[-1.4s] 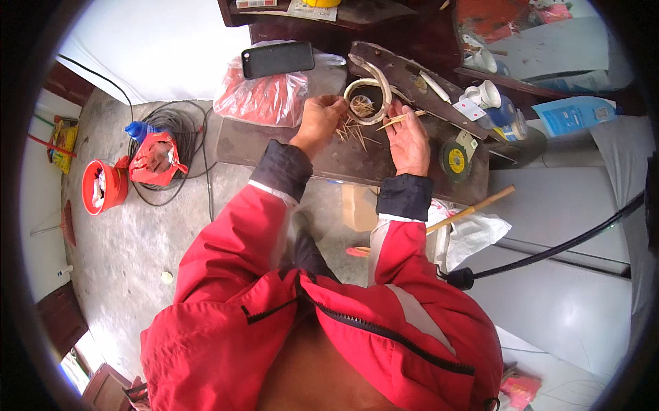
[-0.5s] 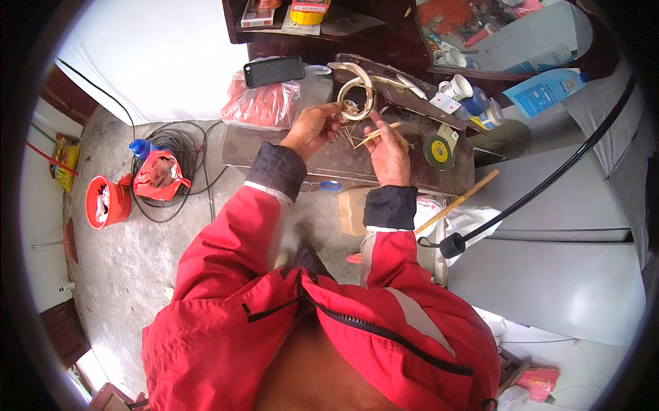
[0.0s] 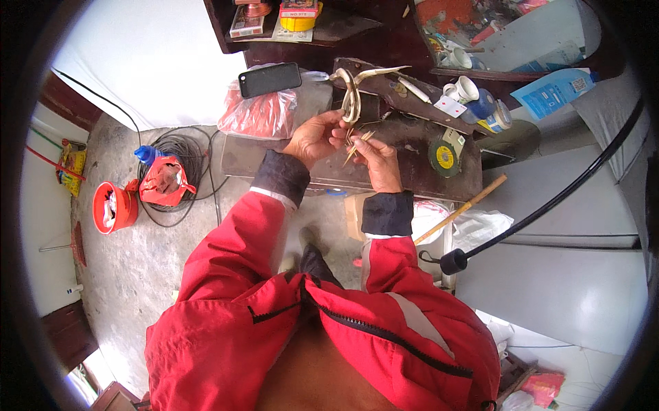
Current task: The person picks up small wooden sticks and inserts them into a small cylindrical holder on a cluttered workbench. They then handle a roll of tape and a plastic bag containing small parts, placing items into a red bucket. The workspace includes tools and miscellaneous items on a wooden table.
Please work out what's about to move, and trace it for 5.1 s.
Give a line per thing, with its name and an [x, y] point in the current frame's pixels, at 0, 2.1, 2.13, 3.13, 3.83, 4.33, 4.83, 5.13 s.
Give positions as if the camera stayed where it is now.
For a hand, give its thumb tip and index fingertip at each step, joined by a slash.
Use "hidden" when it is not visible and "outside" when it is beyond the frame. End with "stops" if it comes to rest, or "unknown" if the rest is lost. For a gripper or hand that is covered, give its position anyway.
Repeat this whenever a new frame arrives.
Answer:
coiled beige tape strip: [351, 99] [399, 155] stops
small white cylindrical toothpick holder: [348, 115] [348, 115] [348, 115] [351, 113] [349, 123] [347, 136] stops
bunch of wooden toothpicks: [359, 144] [366, 224] [366, 224] [367, 228] [385, 173] [375, 119] [365, 123] [360, 125]
left hand: [339, 111]/[342, 115] [333, 130]/[332, 111] [333, 129]/[331, 110] [353, 122]/[341, 105] [353, 131]/[342, 112] [351, 151]/[343, 128] stops
right hand: [358, 140]/[351, 137] [367, 219]/[359, 220] [367, 219]/[359, 220] [370, 222]/[363, 223] [392, 169]/[383, 165] [376, 118]/[375, 113] [361, 127]/[361, 120] [357, 133]/[357, 124]

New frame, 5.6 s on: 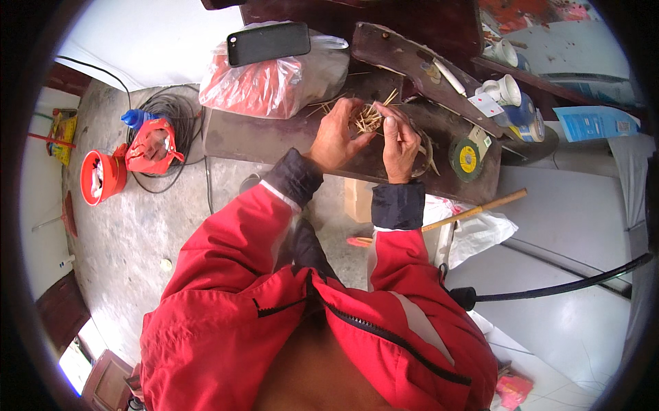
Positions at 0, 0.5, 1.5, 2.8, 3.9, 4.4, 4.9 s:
small white cylindrical toothpick holder: [366, 121] [364, 116] [386, 113] [360, 121] [351, 129] [351, 125] [355, 122]
left hand: [372, 134]/[362, 104] [371, 128]/[362, 99] [373, 121]/[371, 100] [366, 139]/[362, 104] [356, 149]/[351, 114] [357, 146]/[352, 111] [362, 140]/[351, 111]
right hand: [387, 116]/[379, 108] [393, 117]/[382, 107] [367, 124]/[380, 109] [379, 129]/[381, 110] [374, 127]/[371, 115] [390, 122]/[387, 109] [384, 131]/[383, 126]

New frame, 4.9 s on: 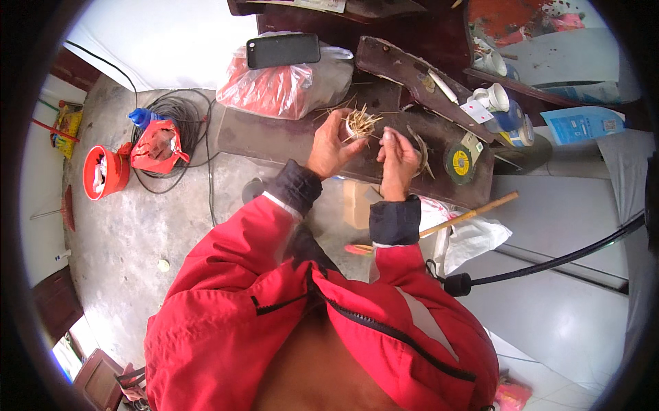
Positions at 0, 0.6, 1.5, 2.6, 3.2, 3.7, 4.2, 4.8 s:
small white cylindrical toothpick holder: [358, 125] [356, 137] [349, 139] [343, 141] [317, 144] [320, 142] [326, 137] [328, 136]
small bunch of wooden toothpicks: hidden hidden hidden hidden [366, 128] [366, 128] [360, 118] [343, 123]
left hand: [364, 142]/[354, 115] [359, 154]/[348, 123] [355, 156]/[346, 128] [349, 157]/[339, 126] [325, 160]/[313, 136] [326, 157]/[315, 133] [332, 150]/[322, 127] [335, 152]/[323, 125]
right hand: [384, 133]/[383, 130] [370, 136]/[369, 137] [375, 136]/[379, 132] [380, 133]/[380, 126] [370, 134]/[375, 129] [368, 131]/[374, 127] [362, 116]/[363, 115] [344, 125]/[347, 122]

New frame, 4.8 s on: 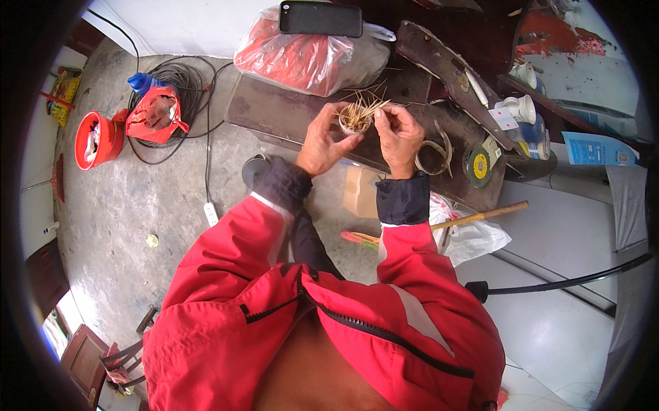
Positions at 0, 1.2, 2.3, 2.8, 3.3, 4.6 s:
small white cylindrical toothpick holder: [354, 119] [336, 119] [349, 116] [353, 118] [353, 116] [348, 118]
small bunch of wooden toothpicks: hidden [368, 102] [393, 94] [386, 93] [367, 106] hidden
left hand: [360, 138]/[351, 107] [343, 136]/[333, 107] [356, 133]/[346, 105] [359, 134]/[349, 107] [358, 135]/[348, 104] [350, 133]/[344, 105]
right hand: [376, 110]/[378, 107] [365, 111]/[378, 103] [395, 90]/[393, 92] [387, 93]/[385, 91] [375, 106]/[375, 103] [381, 100]/[387, 100]

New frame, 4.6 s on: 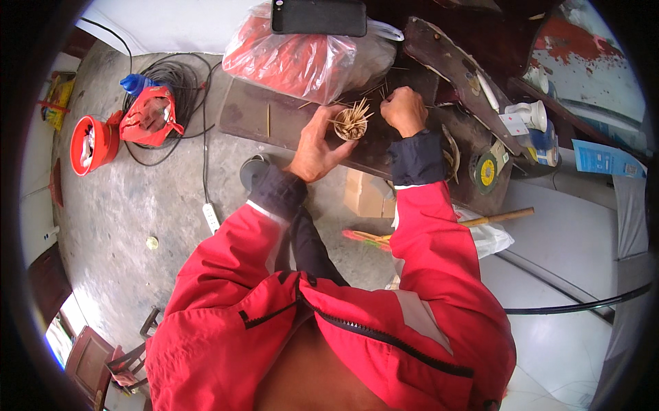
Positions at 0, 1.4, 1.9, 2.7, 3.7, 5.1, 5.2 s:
small white cylindrical toothpick holder: [350, 124] [349, 126] [350, 124] [352, 123] [348, 123] [328, 135] [327, 136]
few wooden toothpicks: [385, 94] [406, 113] [398, 107] hidden [401, 114] [362, 108] [360, 109]
left hand: [353, 141]/[346, 110] [354, 142]/[347, 111] [355, 141]/[347, 111] [359, 142]/[348, 109] [352, 143]/[343, 108] [335, 153]/[323, 117] [334, 154]/[321, 118]
right hand: [385, 102]/[391, 101] [409, 118]/[413, 105] [403, 110]/[408, 111] [381, 122]/[379, 113] [403, 118]/[403, 111] [374, 112]/[373, 102] [373, 112]/[373, 106]

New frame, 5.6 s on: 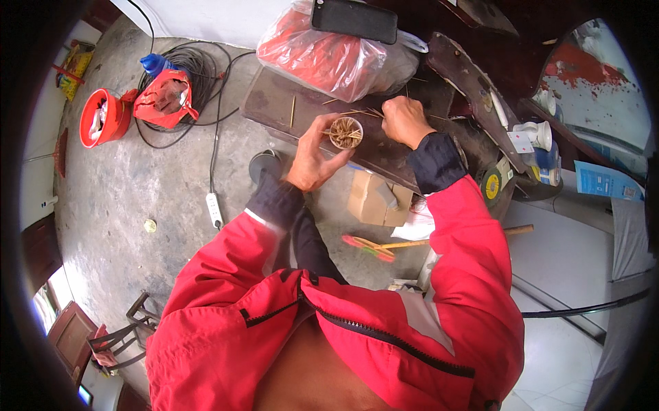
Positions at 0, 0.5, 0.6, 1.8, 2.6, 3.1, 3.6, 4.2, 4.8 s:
small white cylindrical toothpick holder: [345, 133] [355, 125] stops
few wooden toothpicks: [377, 114] [397, 109] [395, 110] hidden hidden hidden hidden hidden hidden
pair of wooden toothpicks: hidden hidden hidden [420, 121] [428, 116] [378, 114] [361, 108] hidden hidden
wooden toothpick: hidden hidden hidden [407, 94] [407, 94] [407, 94] [410, 96] [413, 98] [371, 117]
left hand: [349, 150]/[342, 116] [358, 142]/[351, 112] [361, 143]/[355, 112] [354, 142]/[351, 112] [353, 141]/[349, 112] [357, 141]/[352, 112] [353, 143]/[349, 111] [356, 141]/[351, 111] [360, 141]/[353, 111]
right hand: [390, 118]/[391, 116] [391, 112]/[392, 110] [389, 114]/[390, 111] [424, 131]/[426, 128] [424, 120]/[430, 119] [381, 114]/[382, 111] [407, 88]/[417, 84] [409, 98]/[413, 96] [379, 121]/[379, 118]

